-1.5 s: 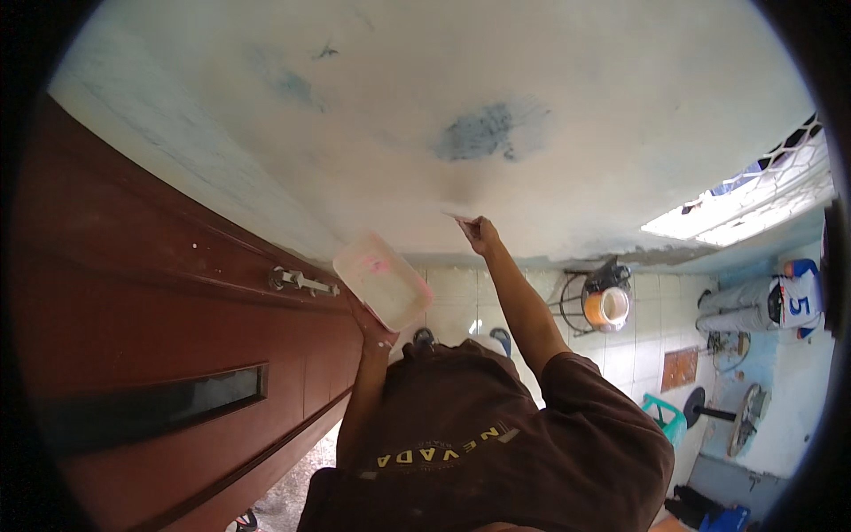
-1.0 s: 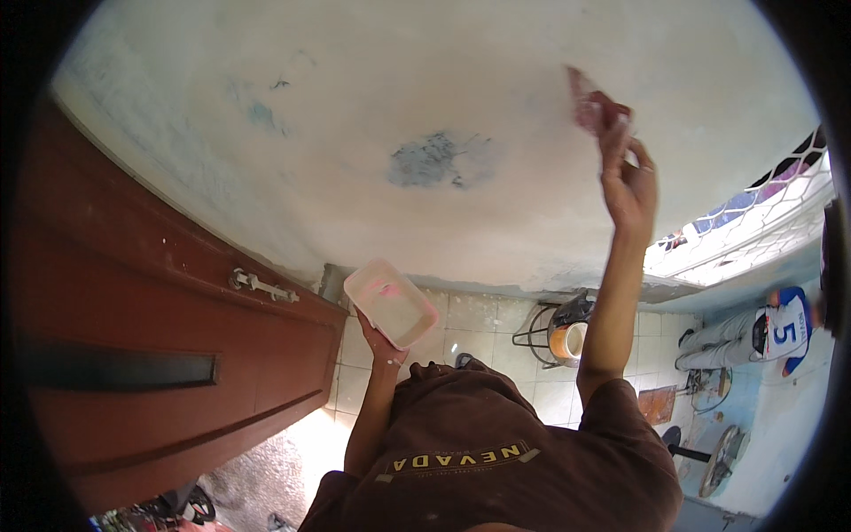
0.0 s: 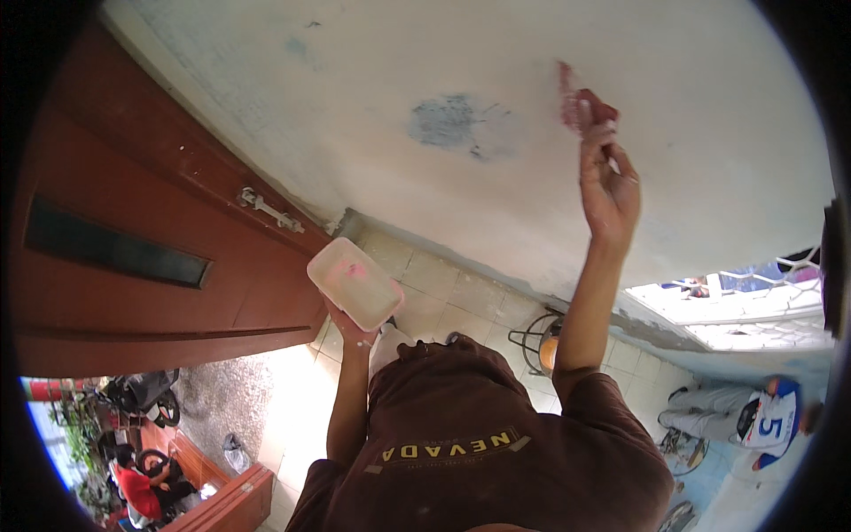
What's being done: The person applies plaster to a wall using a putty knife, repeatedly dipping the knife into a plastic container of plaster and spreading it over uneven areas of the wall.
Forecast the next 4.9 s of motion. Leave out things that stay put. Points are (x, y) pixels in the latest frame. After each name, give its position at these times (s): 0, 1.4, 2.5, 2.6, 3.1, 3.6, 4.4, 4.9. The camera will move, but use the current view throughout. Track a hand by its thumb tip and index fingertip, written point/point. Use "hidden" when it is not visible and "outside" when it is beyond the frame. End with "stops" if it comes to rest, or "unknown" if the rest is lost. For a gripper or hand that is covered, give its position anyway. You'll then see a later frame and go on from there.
pink plastic plaster container: (355, 285) (377, 330) (316, 245) (304, 245) (304, 239) stops
red putty knife: (582, 104) (473, 226) (532, 233) (533, 207) (357, 112) (384, 70) (389, 147) (351, 114)
left hand: (326, 289)/(346, 267) (344, 334)/(370, 313) (291, 231)/(323, 225) (279, 231)/(308, 224) (277, 222)/(303, 216) (278, 221)/(301, 215) (285, 221)/(311, 219) (280, 225)/(307, 223)
right hand: (601, 149)/(584, 122) (484, 222)/(474, 220) (535, 229)/(533, 230) (536, 205)/(539, 207) (362, 124)/(366, 115) (375, 90)/(390, 67) (391, 156)/(398, 139) (350, 135)/(360, 117)

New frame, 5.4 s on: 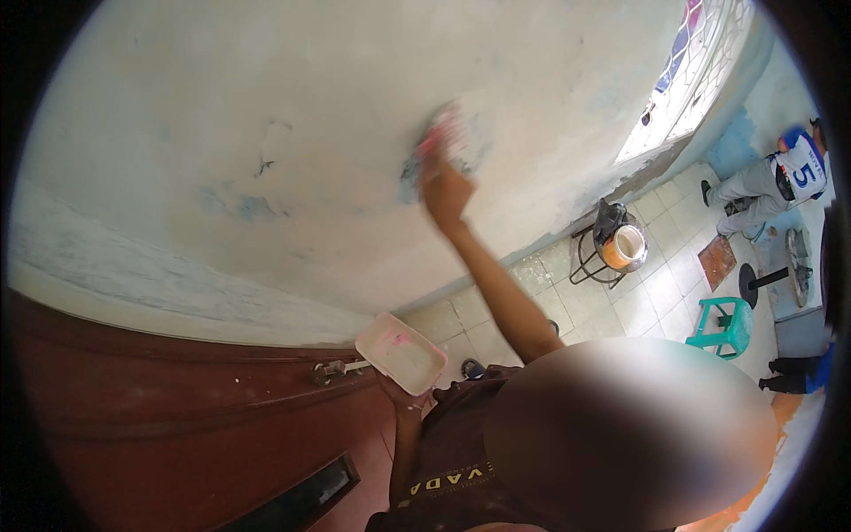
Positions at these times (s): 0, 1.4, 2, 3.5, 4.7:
pink plastic plaster container: (400, 352) (401, 352) (398, 356) (401, 369) (386, 370)
red putty knife: (441, 136) (403, 100) (470, 29) (484, 233) (350, 231)
left hand: (372, 360)/(391, 337) (367, 360)/(388, 331) (364, 362)/(380, 338) (383, 385)/(401, 351) (366, 383)/(390, 357)
right hand: (431, 161)/(442, 136) (396, 138)/(414, 101) (462, 66)/(467, 40) (487, 241)/(480, 233) (348, 234)/(350, 230)

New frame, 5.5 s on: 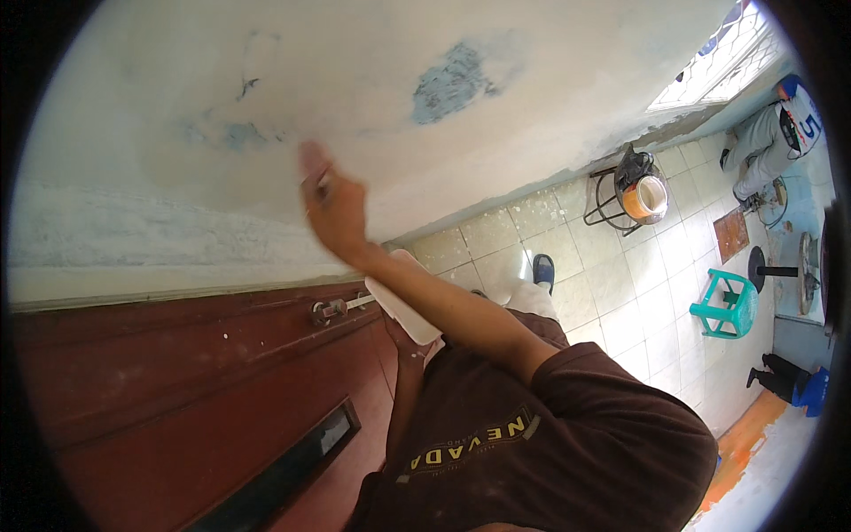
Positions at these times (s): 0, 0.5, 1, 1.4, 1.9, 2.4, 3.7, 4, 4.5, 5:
pink plastic plaster container: (406, 303) (427, 276) (482, 237) (525, 232) (571, 247) (583, 246) (626, 251) (596, 250) (578, 233) (589, 241)
red putty knife: (314, 162) (469, 229) (538, 220) (553, 186) (601, 203) (594, 199) (583, 140) (612, 156) (601, 171) (629, 190)
left hand: (383, 309)/(409, 285) (384, 278)/(410, 249) (434, 244)/(464, 211) (478, 243)/(500, 213) (525, 260)/(542, 230) (537, 250)/(548, 221) (590, 253)/(587, 224) (555, 265)/(563, 227) (538, 246)/(545, 212) (545, 247)/(556, 217)
right hand: (321, 178)/(324, 149) (491, 223)/(484, 218) (574, 194)/(544, 188) (581, 177)/(585, 182) (595, 175)/(586, 174) (587, 161)/(584, 166) (595, 111)/(586, 109) (632, 129)/(617, 124) (635, 176)/(626, 176) (630, 165)/(617, 161)

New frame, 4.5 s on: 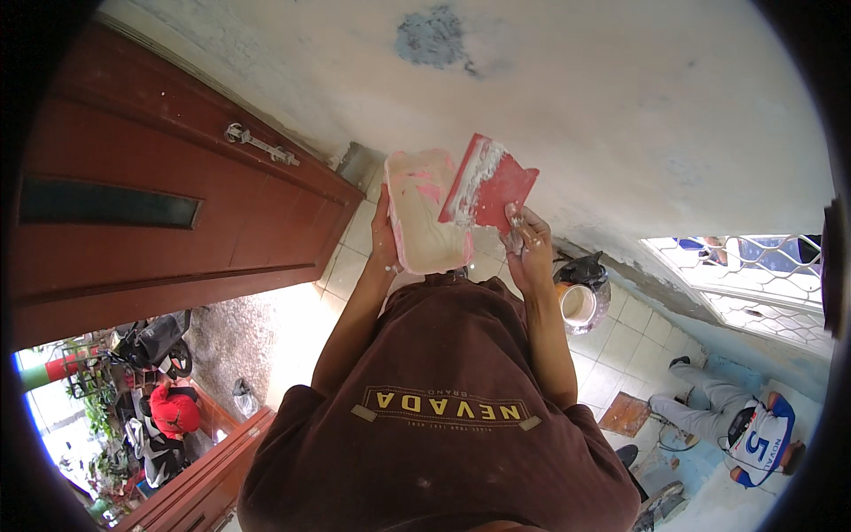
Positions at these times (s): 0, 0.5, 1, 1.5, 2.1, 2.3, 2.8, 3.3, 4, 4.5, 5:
pink plastic plaster container: (428, 213) (433, 228) (435, 236) (447, 263) (448, 298) (424, 272) (413, 241) (431, 240) (452, 252) (448, 244) (450, 258)
red putty knife: (488, 185) (497, 219) (477, 208) (481, 197) (490, 179) (495, 153) (471, 248) (506, 226) (499, 219) stops
left hand: (383, 186)/(419, 176) (389, 194)/(425, 187) (396, 200)/(431, 195) (409, 223)/(444, 215) (405, 258)/(437, 247) (380, 244)/(412, 232) (377, 220)/(405, 205) (391, 215)/(423, 204) (410, 215)/(443, 207) (401, 214)/(435, 201) (406, 225)/(435, 211)
right hand: (517, 217)/(509, 210) (515, 199)/(510, 190) (496, 182)/(494, 180) (507, 177)/(505, 176) (517, 168)/(517, 165) (522, 166)/(523, 158) (505, 259)/(502, 240) (535, 239)/(529, 210) (516, 192)/(523, 170) (516, 197)/(524, 175) (518, 194)/(530, 173)

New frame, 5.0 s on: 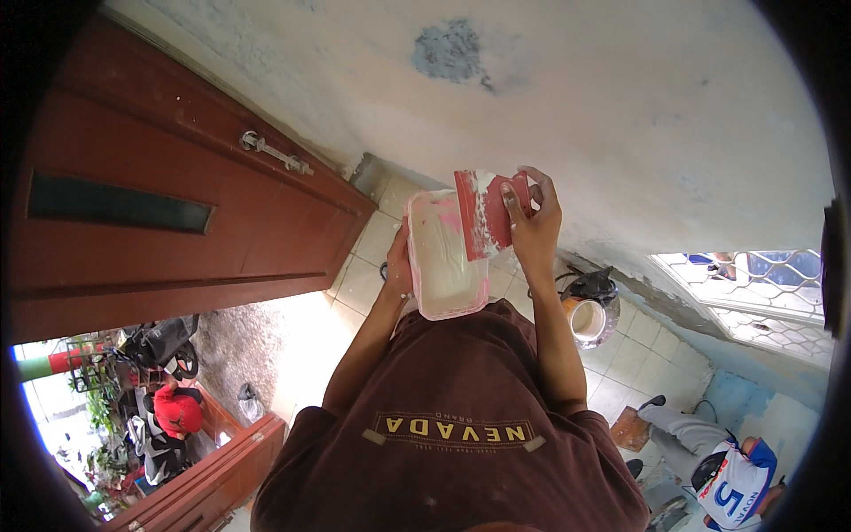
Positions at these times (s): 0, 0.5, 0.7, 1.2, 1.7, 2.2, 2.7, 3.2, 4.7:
pink plastic plaster container: (445, 254) (448, 290) (433, 263) (439, 225) (457, 234) (453, 239) (441, 203) (441, 202) (410, 289)
red putty knife: (489, 210) (493, 183) (522, 141) (499, 184) (499, 183) (481, 189) (470, 211) (494, 211) (407, 290)
left hand: (403, 222)/(432, 209) (407, 249)/(443, 233) (387, 235)/(423, 219) (390, 208)/(422, 192) (418, 212)/(450, 198) (426, 206)/(455, 194) (404, 191)/(440, 174) (404, 191)/(451, 175) (376, 278)/(416, 256)
right hand: (510, 190)/(522, 170) (522, 163)/(542, 148) (546, 148)/(569, 139) (523, 197)/(525, 186) (522, 193)/(523, 182) (501, 202)/(504, 189) (497, 210)/(498, 194) (510, 202)/(525, 200) (417, 290)/(418, 262)

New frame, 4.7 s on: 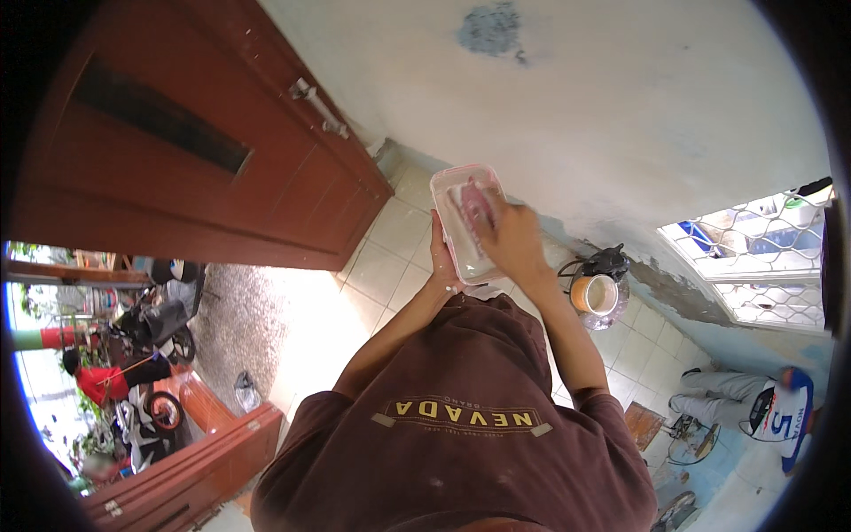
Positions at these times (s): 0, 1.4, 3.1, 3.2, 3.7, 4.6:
pink plastic plaster container: (468, 223) hidden (466, 296) (468, 294) (506, 253) (541, 212)
red putty knife: (475, 213) (426, 298) (515, 312) (518, 308) (591, 260) (706, 201)
right hand: (485, 212)/(486, 186) (437, 295)/(447, 288) (538, 317)/(532, 301) (540, 318)/(536, 301) (608, 280)/(601, 267) (714, 209)/(707, 194)

